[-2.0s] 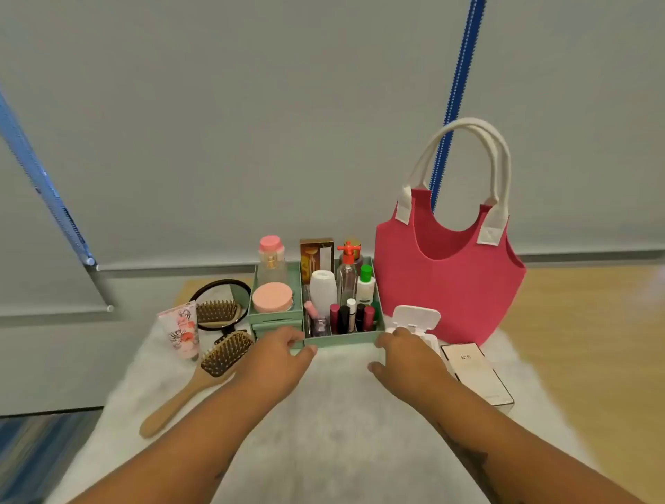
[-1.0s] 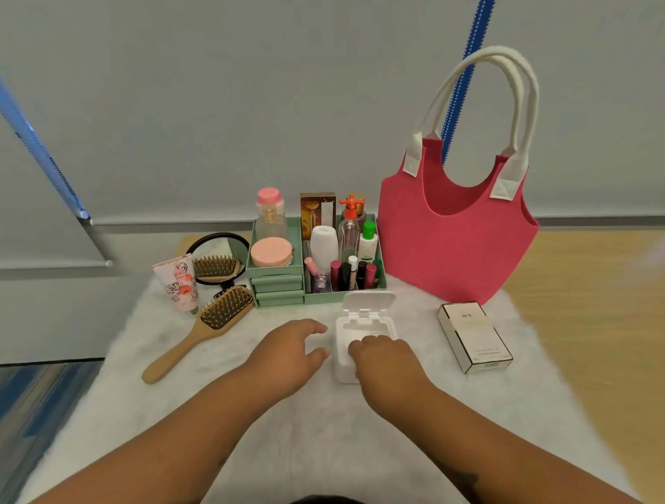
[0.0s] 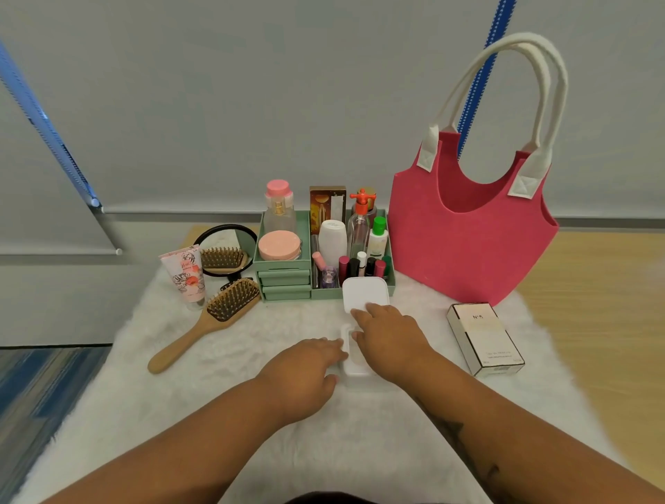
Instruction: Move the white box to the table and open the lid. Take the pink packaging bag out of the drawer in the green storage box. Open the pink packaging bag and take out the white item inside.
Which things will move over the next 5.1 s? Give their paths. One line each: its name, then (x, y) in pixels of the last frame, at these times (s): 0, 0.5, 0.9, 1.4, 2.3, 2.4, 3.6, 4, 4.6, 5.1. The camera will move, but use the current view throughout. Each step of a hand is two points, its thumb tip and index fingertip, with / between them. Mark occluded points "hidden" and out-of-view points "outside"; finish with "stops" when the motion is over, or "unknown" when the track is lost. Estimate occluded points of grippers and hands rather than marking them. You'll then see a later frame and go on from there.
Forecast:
white plastic box with hinged lid: (359, 353) (348, 335) stops
green storage drawer: (286, 292) (286, 292) (286, 292) (283, 286) (276, 303) (275, 308) (257, 334) (248, 334) stops
pink drawstring packaging bag: hidden hidden hidden hidden (284, 302) (284, 302) (282, 311) (277, 315) (286, 327) (285, 365)
left hand: (339, 369)/(352, 342) (311, 310)/(310, 300) (281, 294)/(286, 295) (287, 287)/(294, 290) (280, 318)/(286, 322) (280, 322)/(286, 325) (279, 338)/(286, 340) (248, 313)/(284, 353) (281, 350)/(277, 324) (276, 344)/(288, 332)
right hand: (355, 326)/(353, 305) (334, 303)/(337, 286) (317, 276)/(300, 259) (313, 267)/(299, 262) (314, 275)/(297, 258) (314, 274)/(297, 258) (308, 322)/(298, 319) (300, 311)/(288, 308) (308, 296)/(304, 266) (289, 346)/(285, 329)

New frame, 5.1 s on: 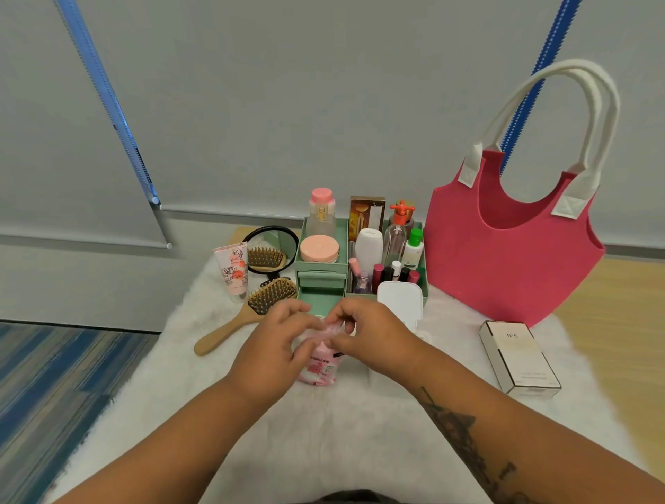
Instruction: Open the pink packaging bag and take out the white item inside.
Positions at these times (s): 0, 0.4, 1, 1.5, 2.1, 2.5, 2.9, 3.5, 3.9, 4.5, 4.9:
pink drawstring packaging bag: (320, 358) (320, 357) (319, 361) (320, 355) (320, 354) (325, 358) (326, 362) (329, 357) (334, 350) (340, 343) (339, 344)
stack of white cotton pads: hidden hidden hidden hidden hidden (326, 342) (325, 342) (325, 330) (331, 306) (398, 307) (411, 346)
left hand: (313, 337)/(325, 327) (300, 347)/(313, 351) (314, 348)/(328, 335) (309, 345)/(302, 336) (310, 350)/(321, 322) (317, 358)/(326, 315) (308, 360)/(317, 359) (301, 352)/(308, 348) (305, 346)/(310, 340) (316, 343)/(321, 339) (321, 342)/(327, 338)
right hand: (325, 340)/(323, 324) (330, 324)/(322, 325) (325, 346)/(320, 332) (334, 329)/(327, 324) (333, 324)/(334, 338) (327, 351)/(315, 324) (327, 354)/(326, 331) (325, 340)/(322, 324) (335, 322)/(327, 303) (399, 308)/(389, 299) (416, 342)/(403, 334)

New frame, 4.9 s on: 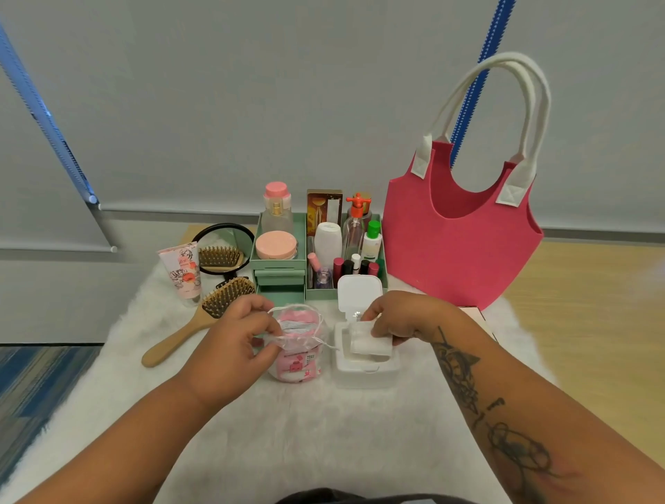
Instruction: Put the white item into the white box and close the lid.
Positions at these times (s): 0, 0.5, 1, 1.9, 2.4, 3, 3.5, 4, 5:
white plastic box with hinged lid: (366, 358) (366, 358) (366, 358) (366, 358) (370, 350) (372, 352) (368, 347) (363, 340) (400, 314)
stack of white cotton pads: (370, 340) (358, 342) (356, 344) (370, 341) (370, 341) hidden hidden hidden hidden
left hand: (279, 343)/(284, 339) (277, 345)/(283, 340) (279, 336)/(286, 334) (311, 343)/(317, 291) (352, 382)/(367, 342) (353, 374)/(361, 334) (352, 387)/(368, 350) (351, 388)/(363, 351) (310, 307)/(309, 274)
right hand: (376, 334)/(364, 327) (367, 344)/(365, 332) (373, 336)/(374, 335) (377, 297)/(373, 301) (369, 271)/(376, 262) (368, 340)/(370, 325) (369, 350)/(373, 327) (360, 369)/(352, 308) (398, 337)/(395, 277)

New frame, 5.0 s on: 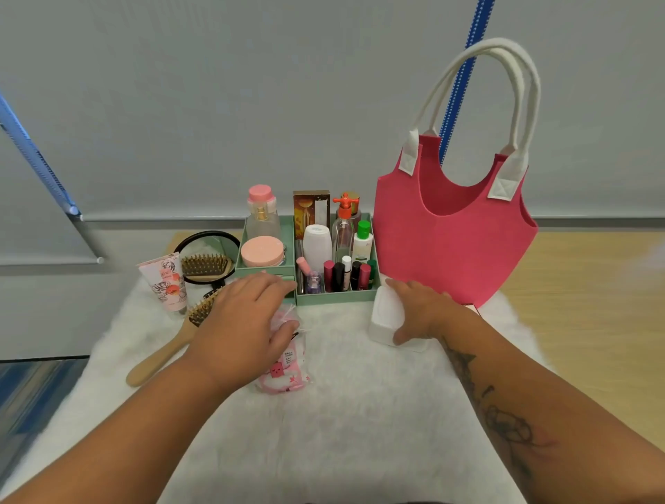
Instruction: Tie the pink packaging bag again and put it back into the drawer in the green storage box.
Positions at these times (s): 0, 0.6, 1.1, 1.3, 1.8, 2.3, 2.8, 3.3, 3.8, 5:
pink drawstring packaging bag: (284, 358) (275, 352) (274, 353) (275, 354) (277, 355) (278, 355) (269, 353) (279, 347) (268, 349) (278, 316)
left hand: (297, 318)/(295, 283) (241, 300)/(251, 282) (233, 338)/(245, 317) (255, 344)/(243, 317) (262, 339)/(260, 344) (257, 335)/(262, 334) (226, 313)/(231, 316) (203, 308)/(205, 318) (200, 292)/(201, 300) (246, 274)/(268, 289)
right hand: (393, 341)/(388, 278) (320, 314)/(317, 290) (296, 332)/(297, 328) (300, 333)/(300, 332) (301, 337)/(301, 338) (304, 332)/(306, 335) (312, 321)/(314, 324) (352, 316)/(354, 317) (348, 298)/(350, 302) (292, 331)/(281, 334)

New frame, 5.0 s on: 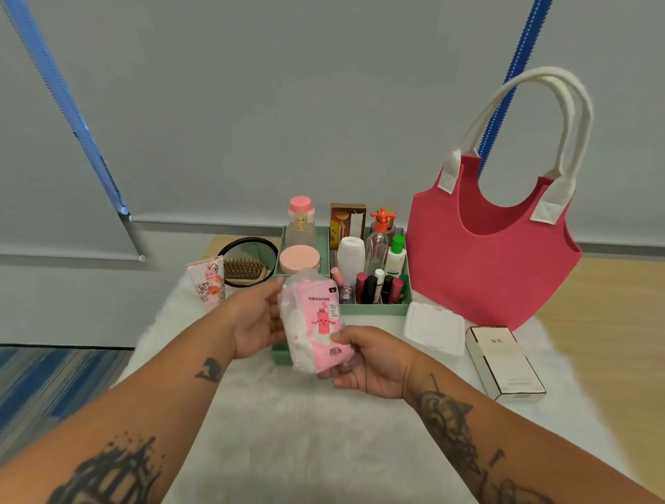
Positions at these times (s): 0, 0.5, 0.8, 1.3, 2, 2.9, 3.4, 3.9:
green storage drawer: (284, 351) (284, 351) (284, 351) (284, 351) (284, 351) (306, 302) (307, 299) (310, 299)
pink drawstring packaging bag: (315, 323) (310, 332) (309, 323) (304, 322) (302, 316) (304, 308) (304, 303) hidden
left hand: (286, 280)/(304, 296) (295, 312)/(294, 338) (307, 306)/(293, 306) (296, 341)/(297, 322) (310, 360)/(306, 356) (312, 342)/(312, 311) (318, 347)/(313, 297) (322, 353)/(315, 304)
right hand: (328, 339)/(316, 341) (329, 326)/(324, 339) (323, 320)/(319, 326) (316, 340)/(318, 331) (311, 335)/(306, 311) (369, 326)/(364, 317) (369, 331)/(363, 317) (368, 333)/(356, 318)

